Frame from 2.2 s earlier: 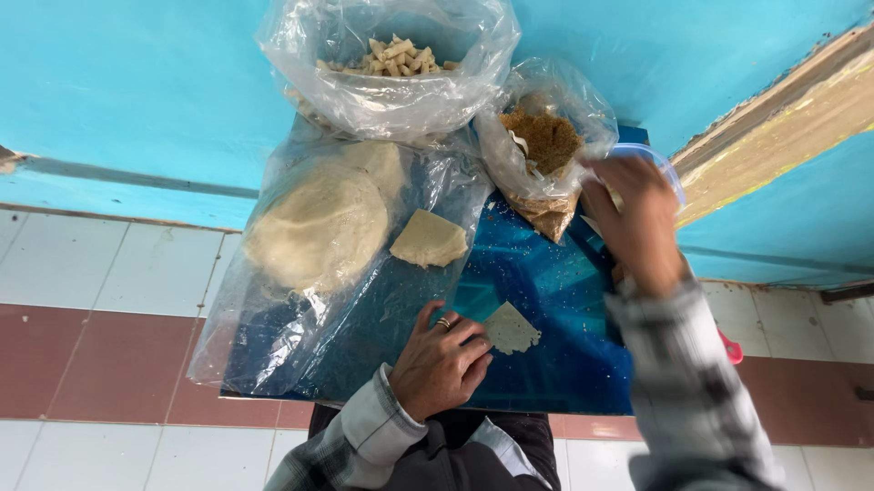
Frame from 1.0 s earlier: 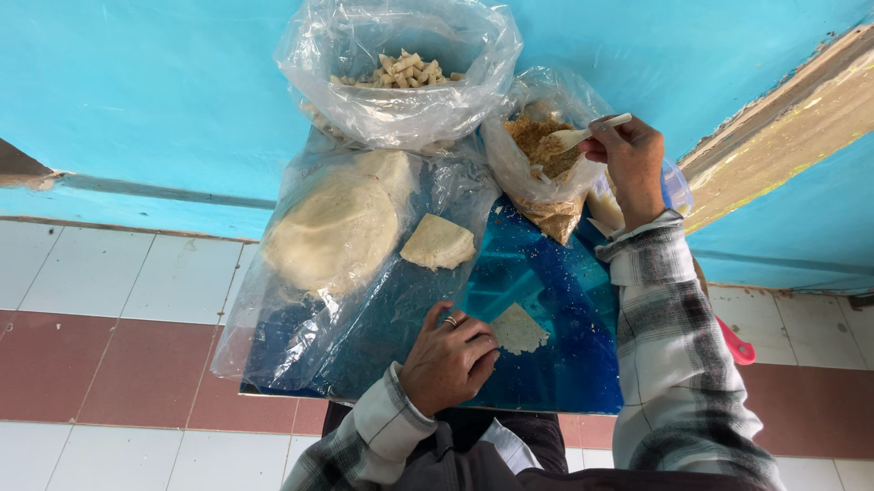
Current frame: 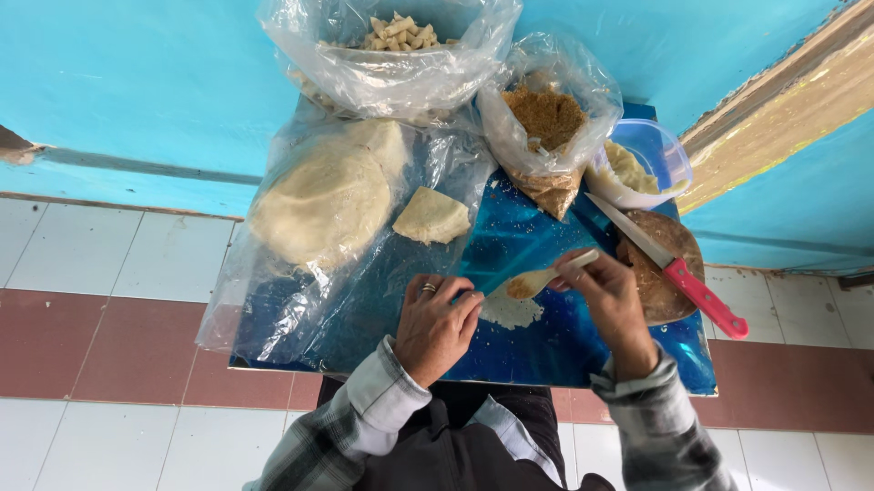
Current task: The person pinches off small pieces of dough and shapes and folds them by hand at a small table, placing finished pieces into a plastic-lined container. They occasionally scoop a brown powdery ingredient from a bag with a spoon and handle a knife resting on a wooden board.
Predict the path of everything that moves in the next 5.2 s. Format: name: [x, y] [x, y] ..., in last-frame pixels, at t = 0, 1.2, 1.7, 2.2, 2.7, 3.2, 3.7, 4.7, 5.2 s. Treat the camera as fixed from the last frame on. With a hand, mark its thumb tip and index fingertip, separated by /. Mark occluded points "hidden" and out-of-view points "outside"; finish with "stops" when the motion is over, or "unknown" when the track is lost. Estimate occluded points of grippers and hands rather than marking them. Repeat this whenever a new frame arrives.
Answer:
white plastic spoon: [546, 276] [536, 298] [538, 297] [573, 209] [542, 123] stops
left hand: [475, 309]/[477, 302] [486, 317]/[482, 293] [496, 312]/[499, 305] [475, 310]/[472, 306] [491, 310]/[490, 310] [493, 319]/[499, 309] [492, 324]/[502, 308] [497, 300]/[503, 295] [501, 292]/[502, 285]
right hand: [569, 265]/[560, 262] [559, 304]/[551, 294] [561, 306]/[556, 297] [605, 210]/[611, 196] [548, 298]/[554, 293] [532, 315]/[545, 303] [529, 316]/[542, 301] [515, 302]/[521, 298] [513, 310]/[510, 305]

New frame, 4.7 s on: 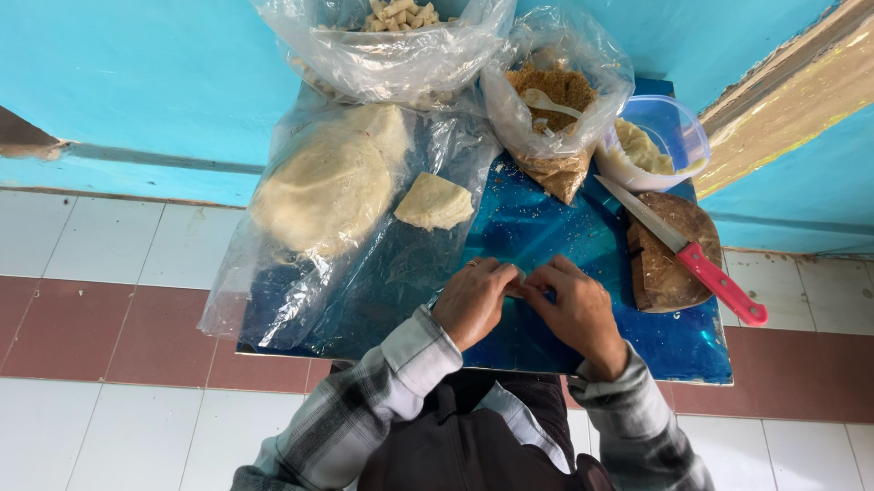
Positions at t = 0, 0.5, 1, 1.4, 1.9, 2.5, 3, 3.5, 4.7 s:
thin dough wrapper: [516, 286] [514, 279] [515, 275] [513, 277] [511, 272] [556, 32] hidden hidden hidden
thin dough wrapper: hidden hidden hidden hidden hidden hidden [440, 200] [435, 197] [521, 297]
left hand: [505, 287]/[511, 282] [509, 279]/[510, 271] [508, 279]/[502, 278] [508, 282]/[508, 279] [506, 273]/[510, 268] [498, 254]/[509, 248] [423, 219]/[421, 210] [438, 221]/[442, 207] [495, 311]/[490, 312]
right hand: [523, 289]/[530, 284] [521, 296]/[518, 291] [517, 298]/[523, 287] [522, 279]/[527, 273] [532, 291]/[521, 265] [565, 47]/[557, 20] [459, 211]/[455, 197] [456, 189]/[455, 188] [629, 187]/[640, 170]

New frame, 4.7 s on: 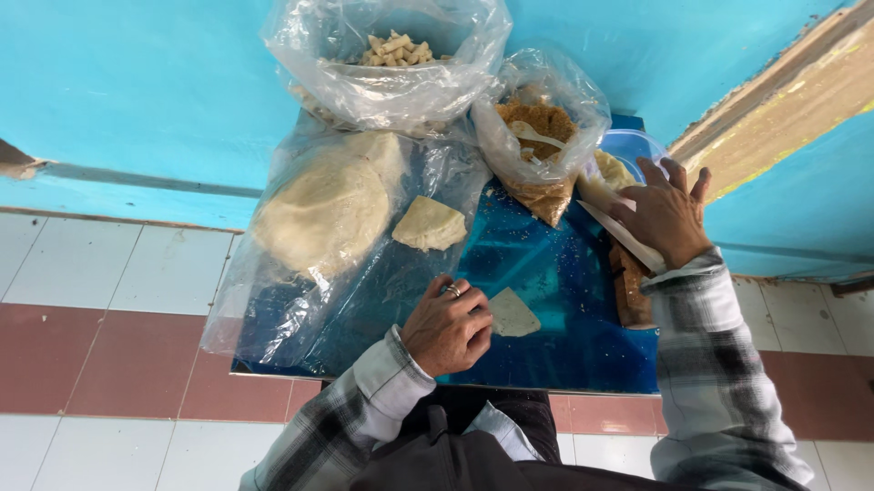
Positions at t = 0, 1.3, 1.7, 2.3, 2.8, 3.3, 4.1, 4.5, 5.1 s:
white plastic spoon: [535, 135] [535, 135] [535, 135] [527, 145] [524, 121] [529, 135] [561, 126] [564, 128] [569, 137]
right hand: [607, 212]/[616, 197] [552, 325]/[508, 301] [561, 319]/[529, 312] [545, 151]/[548, 152] [547, 118]/[536, 111] [545, 122]/[541, 123] [592, 117]/[584, 116] [596, 122]/[588, 120] [603, 134]/[595, 132]

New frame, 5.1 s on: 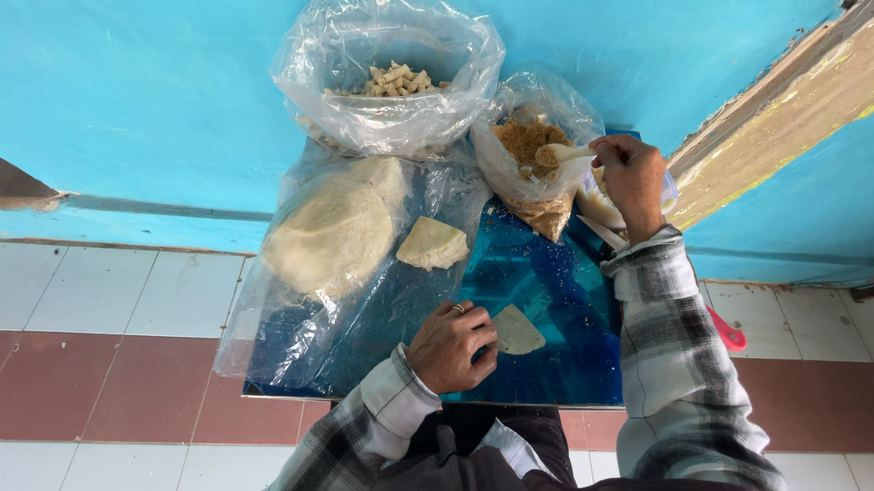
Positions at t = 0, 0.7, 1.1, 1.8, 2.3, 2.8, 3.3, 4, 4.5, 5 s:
white plastic spoon: [568, 153] [579, 208] [536, 323] [531, 327] [530, 326] [533, 323] [581, 174] [526, 162] stops
left hand: [492, 354]/[487, 350] [491, 353]/[485, 351] [492, 351]/[484, 349] [497, 342]/[497, 302] [496, 344]/[497, 308] [496, 344]/[497, 310] [480, 336]/[474, 331] [503, 343]/[504, 328] [502, 360]/[507, 336] [496, 334]/[503, 324]
right hand: [601, 149]/[594, 147] [611, 207]/[600, 205] [574, 322]/[565, 318] [568, 332]/[559, 327] [568, 334]/[559, 329] [570, 331]/[563, 326] [616, 174]/[609, 170] [541, 340]/[548, 338] [519, 362]/[529, 339] [511, 343]/[510, 334]

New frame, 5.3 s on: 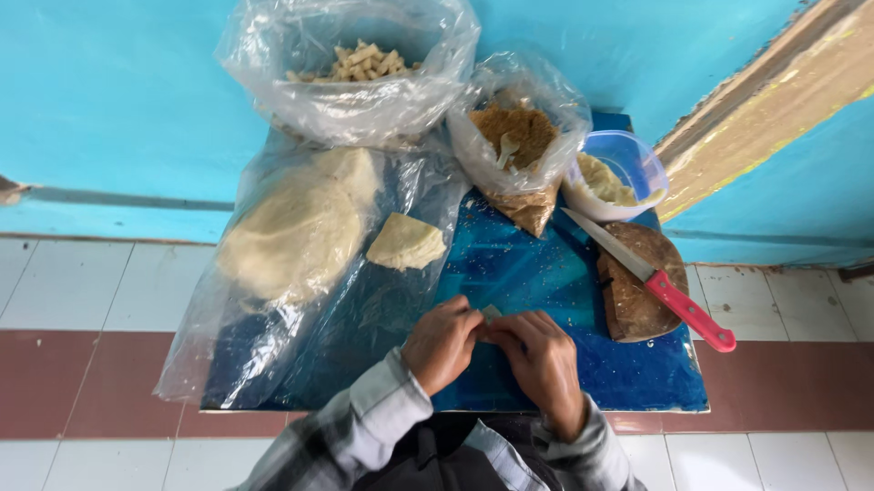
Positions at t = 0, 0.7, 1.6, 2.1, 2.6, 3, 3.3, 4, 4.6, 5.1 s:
thin dough wrapper: [489, 318] [495, 317] [496, 313] [528, 207] hidden hidden hidden hidden hidden hidden
thin dough wrapper: hidden hidden hidden hidden hidden [408, 233] [404, 235] [400, 234] [445, 196] [508, 241]
left hand: [478, 332]/[477, 329] [485, 323]/[483, 320] [482, 315]/[490, 312] [454, 262]/[464, 249] [387, 242]/[380, 231] [400, 255]/[406, 243] [391, 266]/[396, 249] [416, 280]/[410, 246] [416, 278]/[409, 247] [304, 475]/[246, 392]
right hand: [494, 336]/[495, 326] [494, 341]/[499, 326] [504, 324]/[503, 305] [532, 226]/[525, 216] [423, 216]/[419, 202] [419, 238]/[420, 229] [419, 235]/[422, 231] [417, 231]/[419, 223] [464, 178]/[458, 180] [530, 221]/[521, 221]

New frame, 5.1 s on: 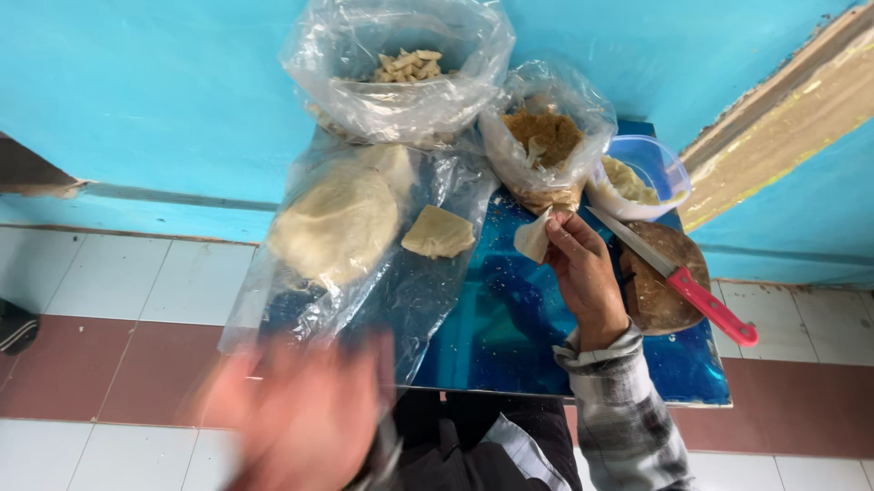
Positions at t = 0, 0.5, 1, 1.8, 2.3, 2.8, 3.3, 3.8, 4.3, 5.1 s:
thin dough wrapper: [534, 237] [534, 255] [520, 277] [516, 313] stops
left hand: [364, 405]/[323, 322] [488, 305]/[492, 248] [501, 285]/[505, 279] [490, 334]/[491, 334] [493, 337]/[492, 332] stops
right hand: [555, 220]/[546, 221] [552, 240]/[543, 238] [544, 289]/[538, 271] [618, 219]/[627, 205] [552, 304]/[524, 287] [557, 322]/[524, 292] [580, 314]/[546, 309] [636, 219]/[644, 200] [591, 287]/[579, 253] [558, 304]/[524, 289]

